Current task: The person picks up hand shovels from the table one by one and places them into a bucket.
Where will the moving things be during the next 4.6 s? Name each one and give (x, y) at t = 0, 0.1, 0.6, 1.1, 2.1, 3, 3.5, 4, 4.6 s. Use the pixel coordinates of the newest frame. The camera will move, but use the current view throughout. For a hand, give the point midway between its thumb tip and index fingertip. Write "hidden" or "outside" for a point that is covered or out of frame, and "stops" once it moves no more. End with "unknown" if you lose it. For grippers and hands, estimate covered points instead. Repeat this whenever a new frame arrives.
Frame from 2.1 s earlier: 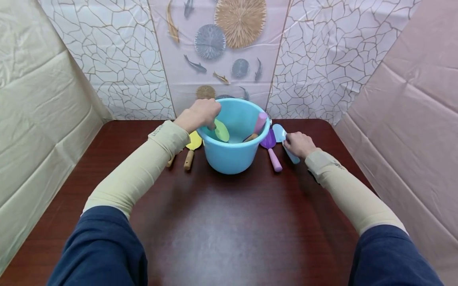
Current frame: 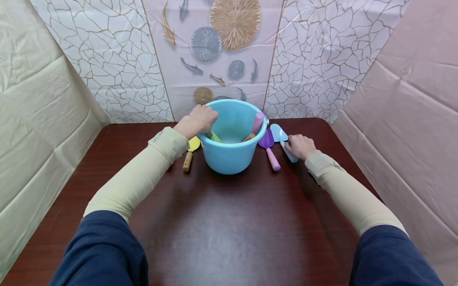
light blue shovel: (283, 141) (283, 141) (282, 141) (285, 142) (286, 121) (278, 105) (272, 101) (264, 103) (256, 107)
left hand: (215, 129) (215, 129) (214, 135) (213, 128) (179, 123) (173, 129) (171, 131) stops
right hand: (293, 145) (292, 146) (290, 149) (294, 148) (296, 128) (291, 113) (285, 110) (279, 110) (272, 113)

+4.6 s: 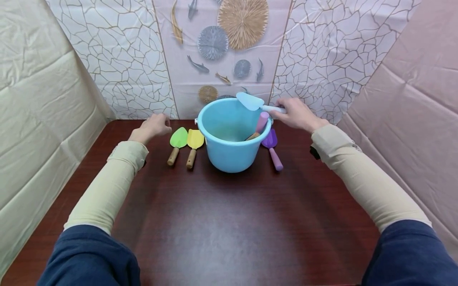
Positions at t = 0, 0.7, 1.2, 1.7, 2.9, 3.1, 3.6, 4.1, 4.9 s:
light blue shovel: (262, 106) (256, 113) (253, 115) (252, 118) (250, 123) (249, 123) (249, 126) (249, 129) (249, 130)
right hand: (278, 113) (271, 116) (266, 118) (265, 118) (260, 121) (259, 122) stops

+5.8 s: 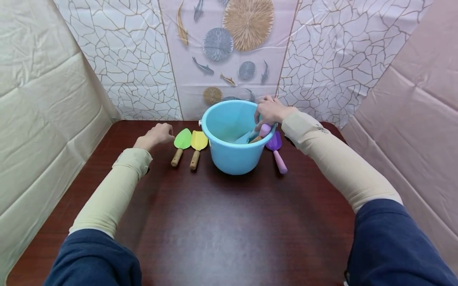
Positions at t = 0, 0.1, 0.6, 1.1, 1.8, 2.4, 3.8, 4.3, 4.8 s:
green shovel with wooden handle: (180, 149) (180, 149) (180, 149) (180, 149) (180, 149) (177, 147) (170, 128) (166, 120) (167, 115)
left hand: (178, 138) (179, 138) (182, 140) (184, 155) (185, 158) (184, 155) (175, 134) (172, 127) (174, 123)
right hand: (261, 127) (260, 126) (259, 111) (271, 101) (275, 99) (277, 100) (278, 104) stops

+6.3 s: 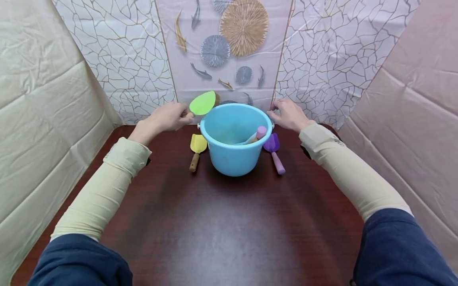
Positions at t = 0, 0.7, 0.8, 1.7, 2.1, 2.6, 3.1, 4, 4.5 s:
green shovel with wooden handle: (190, 112) (201, 117) (201, 117) (206, 115) (210, 118) (212, 121) (212, 122) (214, 127) (215, 129)
left hand: (192, 120) (200, 120) (201, 120) (203, 114) (210, 115) (213, 116) (215, 117) (217, 122) (219, 123)
right hand: (274, 113) (274, 113) (275, 113) (275, 114) (275, 115) (276, 116) (277, 117) (280, 122) (281, 123)

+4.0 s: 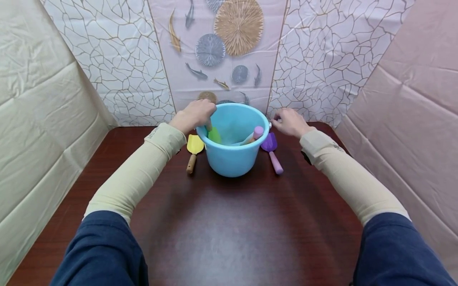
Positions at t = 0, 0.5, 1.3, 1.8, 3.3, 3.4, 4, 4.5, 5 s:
green shovel with wooden handle: (210, 128) (211, 129) (212, 131) (212, 132) (216, 140) stops
purple shovel with pink handle: (271, 152) (271, 152) (271, 152) (271, 152) (273, 143) (274, 142) (277, 131) (278, 123) (279, 113)
left hand: (213, 123) (215, 123) (215, 126) (215, 126) (193, 114) (193, 115) (189, 115) stops
right hand: (277, 121) (278, 122) (277, 127) (278, 138) (281, 149) (282, 148) (286, 137) (288, 131) (290, 121)

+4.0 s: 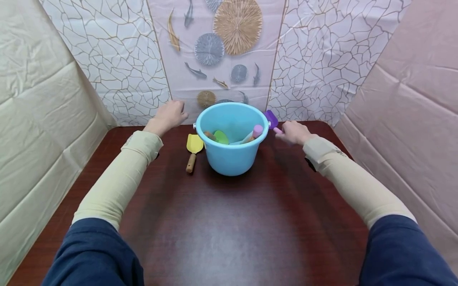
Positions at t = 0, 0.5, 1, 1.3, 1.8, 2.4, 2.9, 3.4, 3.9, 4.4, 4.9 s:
purple shovel with pink handle: (276, 130) (277, 122) (278, 112) (278, 108) (275, 101) (265, 100) (256, 109) (252, 114) (249, 116) (246, 118) (244, 120)
right hand: (285, 136) (287, 129) (289, 120) (289, 116) (285, 110) (277, 107) (273, 114) (268, 116) (262, 116) (258, 117) (253, 119)

